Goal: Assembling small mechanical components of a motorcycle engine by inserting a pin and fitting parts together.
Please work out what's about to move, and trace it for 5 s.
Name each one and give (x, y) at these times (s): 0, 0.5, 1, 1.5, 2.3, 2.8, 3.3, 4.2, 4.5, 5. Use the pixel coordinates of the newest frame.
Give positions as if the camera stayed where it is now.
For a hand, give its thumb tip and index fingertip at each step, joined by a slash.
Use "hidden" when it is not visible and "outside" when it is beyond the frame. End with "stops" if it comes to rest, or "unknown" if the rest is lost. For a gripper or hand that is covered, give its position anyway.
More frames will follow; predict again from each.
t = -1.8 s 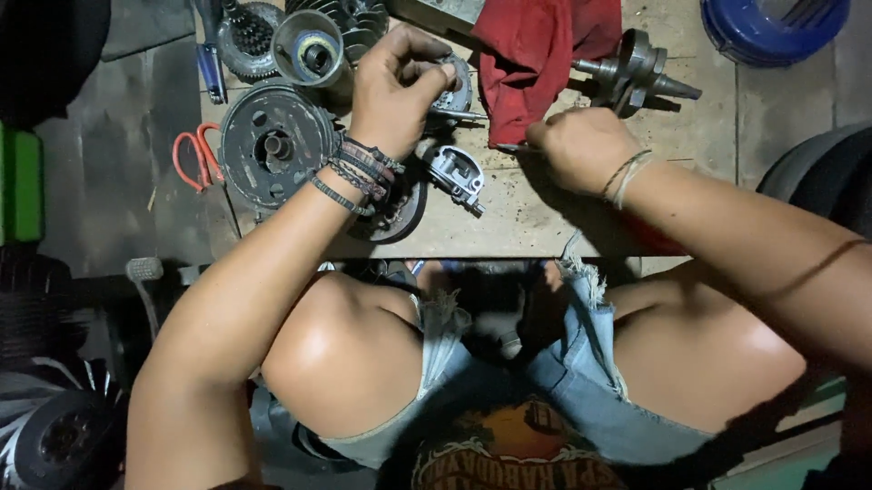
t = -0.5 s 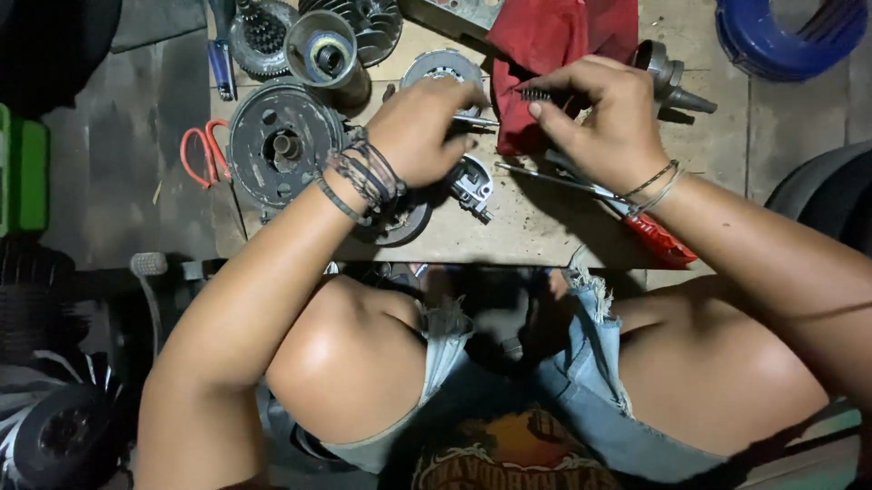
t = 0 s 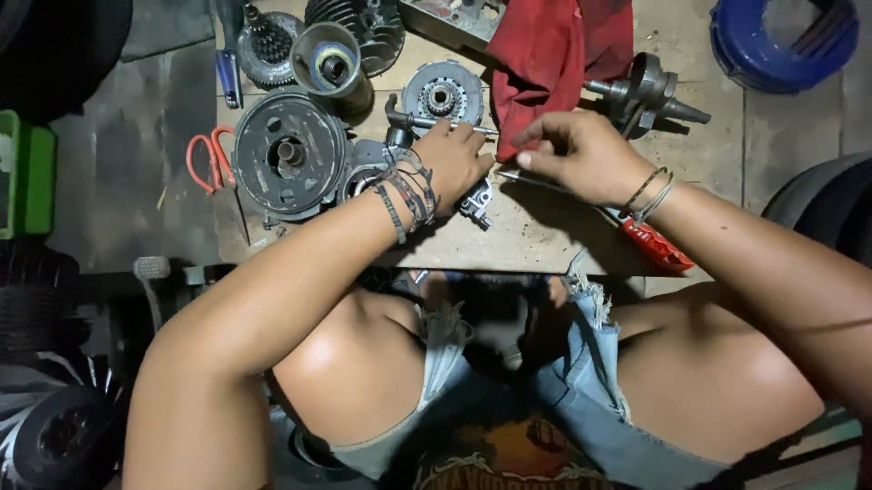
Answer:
gray metal gear selector assembly: (474, 199) (491, 163) (507, 124) (519, 131) (514, 142) stops
small black coil spring: (526, 147) (554, 112) (597, 65) (550, 103) (530, 118) (533, 113) (525, 122) (517, 118) (525, 127) (525, 124)
left hand: (457, 194)/(484, 162) (496, 189)/(483, 146) (524, 150)/(497, 114) (534, 148)/(512, 127) (536, 152)/(512, 129) (530, 148)/(518, 129) (529, 152)/(502, 118) (532, 129)/(519, 105) (536, 135)/(513, 92) (526, 147)/(517, 110)
right hand: (518, 161)/(516, 150) (542, 124)/(539, 111) (584, 75)/(609, 52) (557, 103)/(575, 83) (536, 117)/(550, 103) (557, 102)/(559, 95) (532, 124)/(546, 104) (537, 106)/(534, 95) (551, 102)/(545, 84) (532, 122)/(546, 102)

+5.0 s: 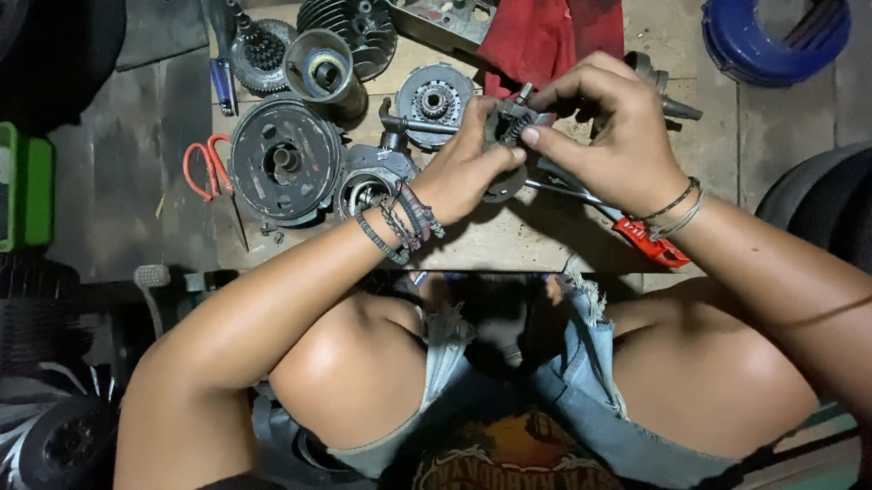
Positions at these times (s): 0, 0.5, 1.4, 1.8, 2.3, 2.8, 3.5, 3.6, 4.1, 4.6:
gray metal gear selector assembly: (505, 144) (510, 136) (508, 135) (510, 135) (513, 141) (506, 149) (502, 151) (501, 150) (494, 142) (505, 168)
small black coil spring: (516, 128) (533, 103) (527, 110) (526, 109) (518, 112) (518, 115) (521, 113) (517, 114) hidden hidden
left hand: (518, 150)/(509, 113) (522, 139)/(514, 105) (526, 146)/(506, 101) (528, 146)/(507, 102) (522, 135)/(511, 104) (493, 109)/(530, 117) (501, 109)/(515, 119) (494, 103)/(509, 110) (478, 97)/(483, 86) (516, 149)/(509, 167)
right hand: (524, 126)/(537, 105) (546, 106)/(561, 95) (528, 118)/(533, 115) (530, 115)/(538, 112) (545, 99)/(552, 97) (547, 104)/(552, 95) (517, 119)/(546, 112) (521, 118)/(544, 112) (566, 85)/(571, 86) (562, 88)/(539, 98)

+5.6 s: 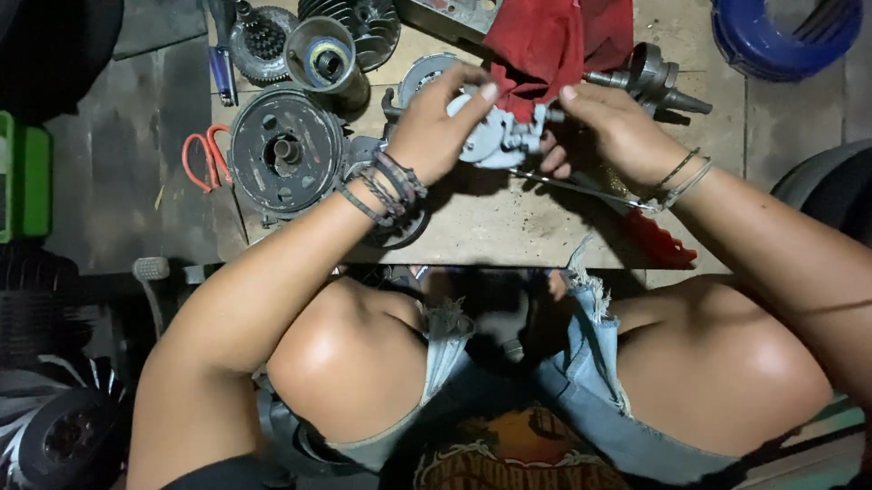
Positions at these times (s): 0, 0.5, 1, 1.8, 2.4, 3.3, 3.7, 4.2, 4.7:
gray metal gear selector assembly: (496, 136) (408, 53) (422, 46) (495, 55) (512, 59) (501, 59) (489, 56) (489, 66) (503, 75)
small black coil spring: hidden (458, 183) (481, 143) (554, 14) (575, 14) (576, 9) (533, 60) (518, 74) outside
left hand: (494, 86)/(488, 77) (361, 17)/outside (367, 47)/(393, 10) (471, 14)/(493, 15) (475, 25)/outside (459, 33)/(500, 4) (457, 32)/outside (460, 49)/(491, 19) (463, 29)/(512, 26)
right hand: (561, 92)/(541, 125) (488, 157)/(493, 147) (478, 170)/(470, 171) (544, 23)/(564, 2) (563, 27)/(577, 5) (567, 20)/outside (527, 68)/(538, 47) (514, 85)/(523, 63) (608, 0)/outside

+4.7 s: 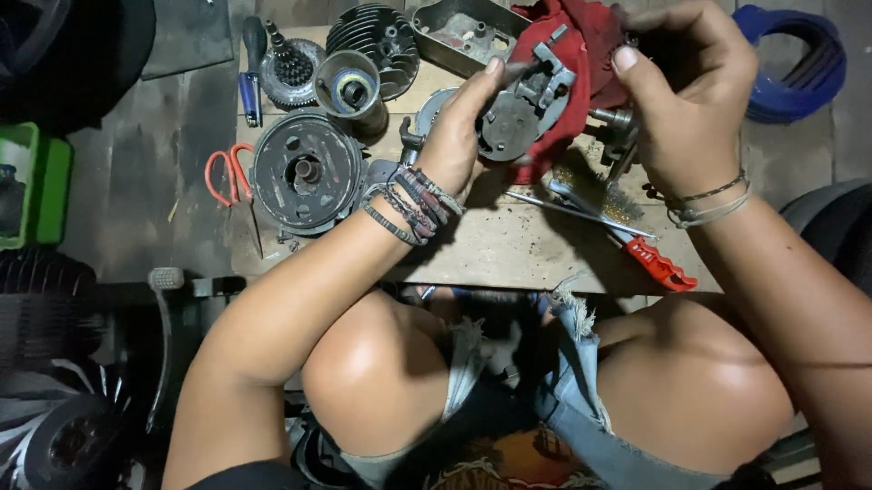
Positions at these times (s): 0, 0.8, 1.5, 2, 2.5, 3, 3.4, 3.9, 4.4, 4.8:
small black coil spring: (628, 41) (605, 55) (612, 50) (542, 123) (546, 124) (616, 51) (571, 70) (554, 78) (540, 90) (539, 84)
left hand: (488, 67)/(531, 65) (480, 82)/(516, 60) (472, 89)/(505, 64) (473, 86)/(516, 57) (499, 114)/(515, 66) (475, 79)/(512, 56) (504, 108)/(519, 63) (498, 98)/(528, 68) (516, 81)/(526, 81) (520, 85)/(531, 77)
right hand: (624, 48)/(636, 28) (600, 60)/(611, 42) (606, 55)/(618, 40) (539, 129)/(537, 114) (548, 131)/(545, 113) (610, 57)/(620, 37) (582, 66)/(597, 57) (573, 68)/(583, 63) (559, 82)/(556, 77) (599, 61)/(590, 45)

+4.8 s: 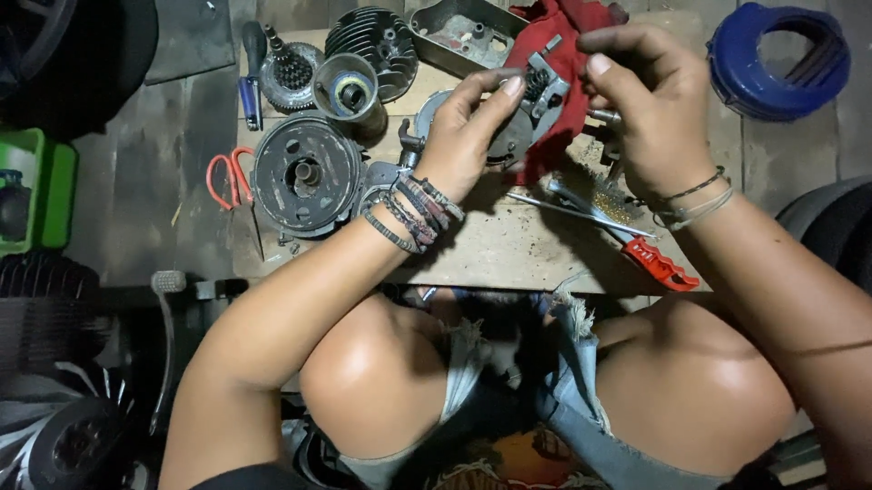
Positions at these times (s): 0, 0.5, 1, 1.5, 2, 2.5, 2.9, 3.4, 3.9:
gray metal gear selector assembly: (520, 113) (536, 120) (535, 114) (530, 86) (534, 95) (540, 81) (519, 77) (520, 98) (496, 69)
small black coil spring: (534, 86) (555, 96) (566, 107) (553, 63) (539, 62) (549, 71) (520, 37) (536, 83) (513, 42)
left hand: (515, 86)/(526, 78) (540, 103)/(530, 82) (553, 112)/(533, 76) (546, 83)/(533, 59) (513, 73)/(522, 55) (537, 87)/(521, 46) (474, 103)/(486, 47) (481, 67)/(510, 42) (454, 56)/(451, 8)
right hand: (594, 62)/(585, 46) (582, 100)/(532, 65) (579, 113)/(527, 60) (580, 65)/(546, 58) (579, 75)/(549, 37) (572, 63)/(553, 63) (591, 38)/(535, 39) (556, 79)/(538, 21) (485, 142)/(567, 12)

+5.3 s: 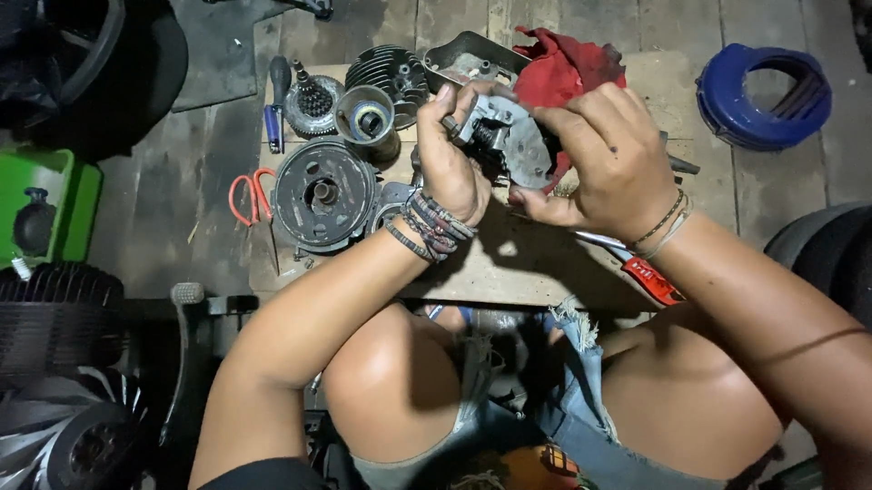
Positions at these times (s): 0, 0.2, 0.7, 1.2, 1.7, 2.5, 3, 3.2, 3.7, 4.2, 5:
small black coil spring: (485, 133) (487, 140) (480, 137) (483, 138) (485, 140) (497, 156) (482, 135) (476, 140) stops
left hand: (448, 90)/(488, 92) (442, 99)/(498, 89) (438, 86)/(498, 82) (459, 84)/(516, 100) (464, 93)/(517, 91) (482, 110)/(499, 76) (453, 99)/(487, 74) (445, 101)/(484, 85) (447, 99)/(494, 83) stops
right hand: (514, 197)/(539, 113) (513, 184)/(550, 118) (503, 191)/(543, 114) (516, 207)/(523, 126) (510, 210)/(531, 124) (503, 178)/(544, 119) (500, 175)/(535, 106) (499, 185)/(525, 112) (504, 207)/(523, 114) (498, 189)/(534, 123) (497, 203)/(527, 124)

